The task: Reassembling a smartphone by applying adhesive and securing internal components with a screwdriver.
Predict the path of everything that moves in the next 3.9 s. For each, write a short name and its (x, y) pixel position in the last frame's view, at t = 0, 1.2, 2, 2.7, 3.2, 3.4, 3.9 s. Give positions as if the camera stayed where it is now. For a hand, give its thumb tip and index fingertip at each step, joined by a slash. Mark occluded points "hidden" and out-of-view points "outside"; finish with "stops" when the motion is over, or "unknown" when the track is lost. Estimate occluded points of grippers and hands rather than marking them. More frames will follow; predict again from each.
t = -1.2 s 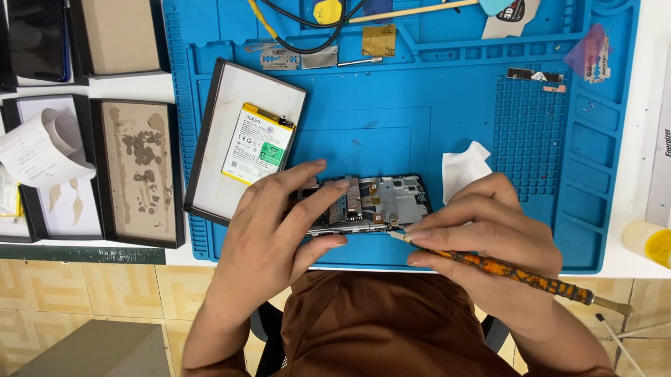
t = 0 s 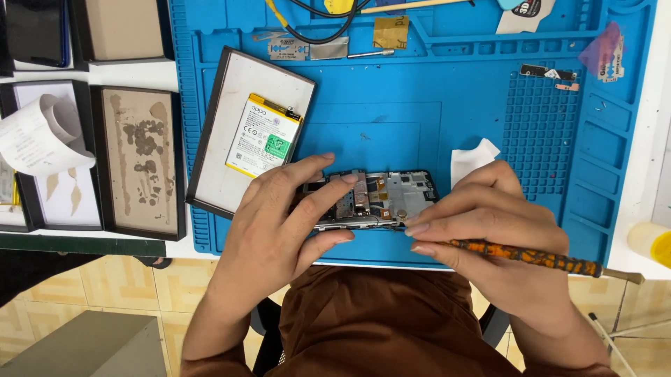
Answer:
orange patterned hand tool: (507, 252) (512, 257) (506, 266) (504, 262) (619, 332) (444, 312) (444, 290)
opened smartphone frame: (367, 200) (366, 201) (364, 202) (363, 204) (369, 204) (366, 211) (366, 254)
left hand: (353, 236)/(349, 178) (351, 238)/(348, 179) (351, 238)/(348, 179) (350, 241)/(348, 181) (350, 237)/(349, 181) (348, 240)/(345, 183) (342, 280)/(344, 227)
right hand: (414, 249)/(416, 235) (401, 253)/(413, 236) (400, 248)/(408, 238) (390, 250)/(402, 234) (587, 305)/(549, 303) (402, 289)/(428, 296) (358, 303)/(415, 335)

